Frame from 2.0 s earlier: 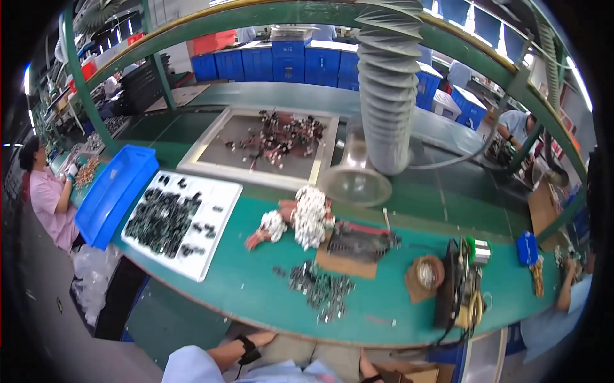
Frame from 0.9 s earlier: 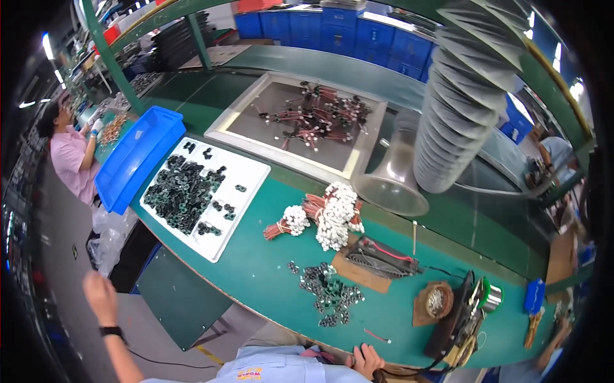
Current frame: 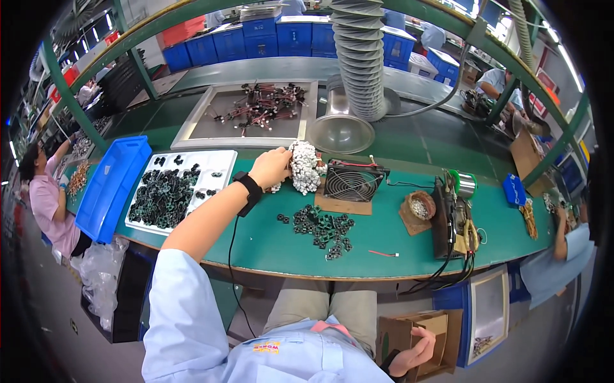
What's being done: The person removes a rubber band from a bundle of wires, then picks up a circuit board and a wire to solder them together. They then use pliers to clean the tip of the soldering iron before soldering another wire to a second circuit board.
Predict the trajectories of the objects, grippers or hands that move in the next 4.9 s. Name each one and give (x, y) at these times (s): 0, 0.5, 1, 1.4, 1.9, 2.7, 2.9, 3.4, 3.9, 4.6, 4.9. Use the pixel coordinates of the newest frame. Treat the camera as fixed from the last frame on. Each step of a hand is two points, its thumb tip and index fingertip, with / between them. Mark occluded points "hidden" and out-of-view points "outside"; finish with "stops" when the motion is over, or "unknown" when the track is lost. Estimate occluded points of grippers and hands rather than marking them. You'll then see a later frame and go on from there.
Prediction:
bundle of red wires with white connectors: (303, 174) (257, 121) (342, 246) (328, 248) (330, 252) (314, 228) (335, 231) (357, 242) (365, 256) (382, 242) (380, 239)
white rubber band: hidden hidden (342, 256) (331, 257) (328, 261) (323, 267) (343, 272) (379, 257) (396, 235) (439, 288) (485, 284)
red wire with white connector: (384, 254) (384, 254) (384, 254) (384, 254) (384, 254) (384, 254) (384, 254) (384, 254) (384, 254) (377, 235) (374, 228)
left hand: (289, 174)/(290, 160) (263, 142)/(260, 132) (342, 257)/(346, 249) (332, 260)/(336, 250) (344, 259)/(348, 254) (314, 223)/(321, 230) (331, 227)/(336, 232) (370, 247)/(370, 245) (374, 270)/(373, 266) (370, 257)/(371, 235) (372, 254)/(374, 228)
right hand: (426, 337)/(419, 330) (406, 291)/(397, 290) (360, 261)/(359, 250) (344, 261)/(345, 252) (340, 279)/(344, 273) (330, 285)/(337, 284) (345, 286)/(354, 287) (386, 261)/(394, 267) (418, 247)/(419, 254) (448, 295)/(440, 299) (492, 291)/(483, 294)

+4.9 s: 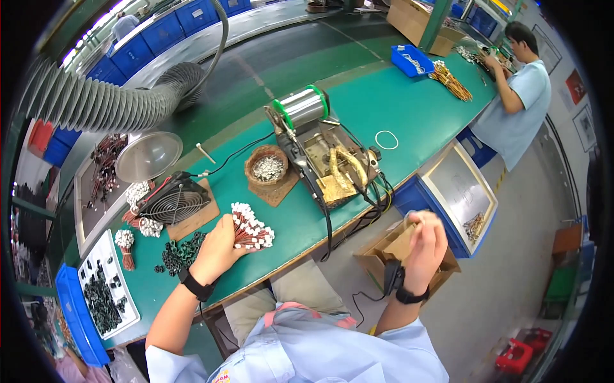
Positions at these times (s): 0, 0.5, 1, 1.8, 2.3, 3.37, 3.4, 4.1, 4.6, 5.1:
white rubber band: (413, 216) (385, 146) (385, 146) (385, 146) (385, 146) (385, 146) (385, 146) hidden hidden hidden
red wire with white connector: hidden hidden hidden hidden (233, 246) (245, 288) (243, 288) hidden hidden hidden
red wire with white connector: (231, 226) (218, 216) stops
left hand: (252, 248)/(235, 222) (247, 270)/(224, 222) (219, 285)/(195, 253) (192, 302)/(184, 293) (208, 313)/(202, 303) (233, 295)/(229, 293) (229, 294)/(226, 292) (216, 314)/(212, 310) (226, 316)/(224, 313) (228, 323)/(227, 320)
right hand: (429, 223)/(418, 229) (397, 161)/(400, 154) (299, 270)/(297, 267) (245, 252)/(242, 248) (235, 247)/(237, 250) (254, 300)/(253, 295) (256, 303)/(255, 298) (226, 311)/(219, 305) (239, 310)/(238, 308) (242, 313)/(237, 313)

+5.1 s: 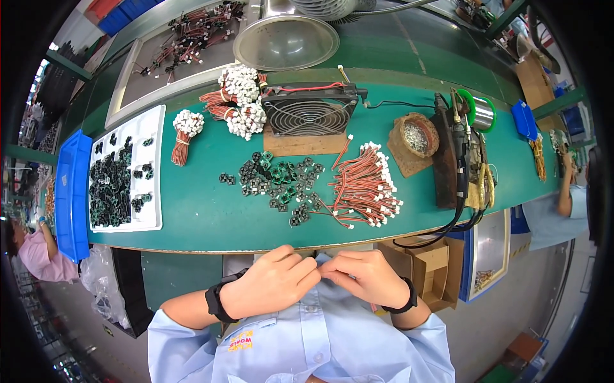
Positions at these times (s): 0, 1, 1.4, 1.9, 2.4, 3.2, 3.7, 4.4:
small green and black circuit board: hidden (281, 225) (313, 267) (313, 267) (309, 265) (303, 261) (303, 266) (303, 269)
red wire with white connector: hidden (353, 249) (330, 261) (321, 266) (318, 263) (312, 258) (310, 268) (310, 271)
left hand: (298, 277)/(304, 275) (281, 233)/(283, 224) (305, 273)/(313, 257) (298, 270)/(307, 260) (305, 295)/(315, 289) (295, 258)/(302, 244) (292, 264)/(304, 248) (294, 265)/(306, 250)
right hand: (329, 274)/(325, 272) (346, 252)/(344, 246) (337, 263)/(338, 260) (328, 265)/(331, 262) (330, 291)/(330, 286) (318, 261)/(321, 257) (313, 270)/(317, 265) (312, 273)/(317, 267)

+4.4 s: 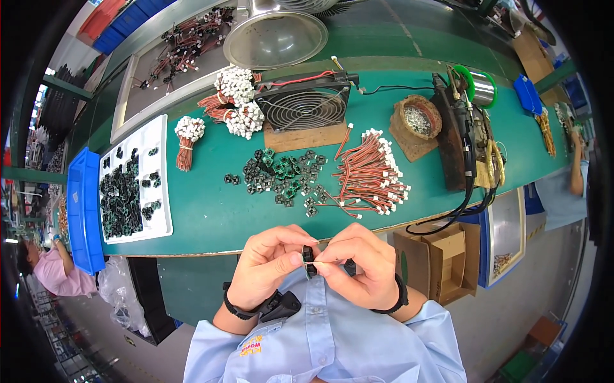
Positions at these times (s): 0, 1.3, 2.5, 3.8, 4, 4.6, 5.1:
small green and black circuit board: (309, 261) (312, 262) (316, 265) (320, 273) (320, 275) (324, 276) (322, 263)
red wire with white connector: (316, 263) (317, 265) (323, 268) hidden hidden hidden (336, 260)
left hand: (299, 258)/(311, 242) (301, 262)/(309, 245) (309, 267)/(305, 252) (309, 273)/(315, 262) (308, 274)/(314, 263) (311, 274)/(318, 264) (321, 268)/(320, 251)
right hand: (318, 266)/(322, 259) (323, 265)/(325, 259) (328, 268)/(331, 262) (334, 278)/(339, 275) (335, 281)/(339, 276) (342, 281)/(341, 275) (340, 270)/(344, 260)

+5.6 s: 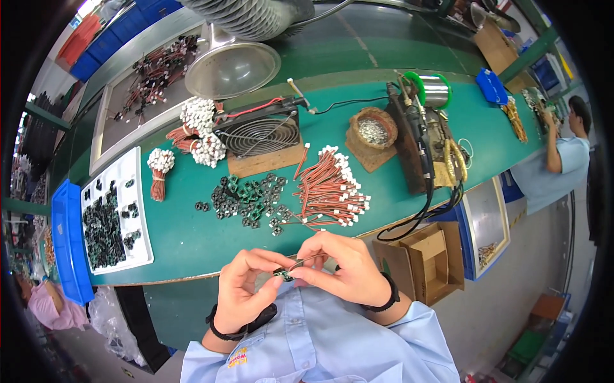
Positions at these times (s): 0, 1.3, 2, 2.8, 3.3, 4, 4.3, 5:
small green and black circuit board: (283, 274) (267, 243) (265, 243) (267, 243) (267, 243) (267, 244) (266, 251) (266, 249)
red wire with white connector: (302, 261) (292, 222) (285, 219) (287, 219) (287, 219) (286, 219) (292, 230) (288, 224)
black soldering iron: (420, 137) (380, 258) (326, 287) (325, 285) (325, 288) (329, 290) (399, 229) (331, 290)
left hand: (282, 281)/(274, 270) (258, 240)/(253, 238) (263, 243)/(255, 240) (266, 244)/(259, 240) unknown
right hand: (298, 276)/(305, 258) (393, 274)/(409, 245) (334, 308)/(337, 289) (335, 305)/(335, 288) (334, 309)/(335, 291) (338, 312)/(342, 292) (393, 230)/(407, 212) (339, 319)/(344, 293)

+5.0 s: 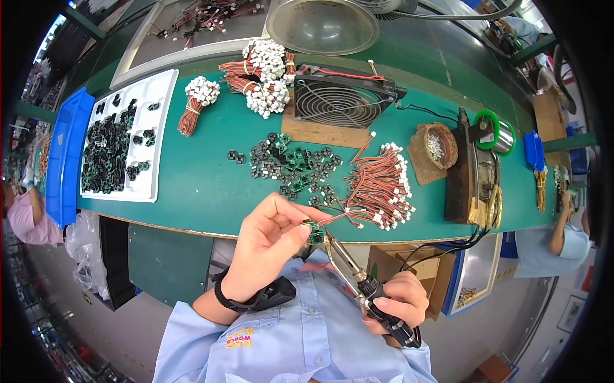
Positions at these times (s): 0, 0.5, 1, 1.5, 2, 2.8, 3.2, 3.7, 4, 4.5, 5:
small green and black circuit board: (314, 233) (313, 235) (314, 234) (315, 234) (312, 239) (265, 224) (269, 228) (284, 233) (328, 255) (332, 260) (325, 243)
red wire with white connector: (348, 214) (348, 215) (348, 214) (348, 211) (351, 224) (299, 200) (293, 200) (306, 217) (316, 221) (334, 226) (353, 232)
black soldering iron: (375, 298) (371, 296) (371, 296) (371, 298) (447, 252) (362, 212) (368, 204) (398, 212) (392, 224) (388, 225) (393, 230)
red wire with white connector: hidden hidden hidden hidden hidden (334, 207) (336, 203) (367, 207) (352, 249) (356, 253) (348, 250)
left hand: (308, 226)/(301, 223) (311, 231)/(303, 226) (313, 231)/(305, 224) (312, 234)/(304, 226) (304, 233)/(297, 227) (258, 222)/(252, 219) (263, 234)/(260, 224) (279, 239)/(280, 229) (322, 257)/(334, 243) (325, 264)/(343, 246) (322, 255)/(323, 229)
right hand: (355, 323)/(375, 300) (354, 312)/(369, 300) (353, 311)/(367, 300) (354, 315)/(369, 302) (435, 252)/(452, 241) (348, 226)/(352, 217) (349, 218)/(354, 204) (369, 218)/(387, 217) (354, 247)/(386, 242) (350, 250)/(378, 247) (354, 266)/(386, 243)

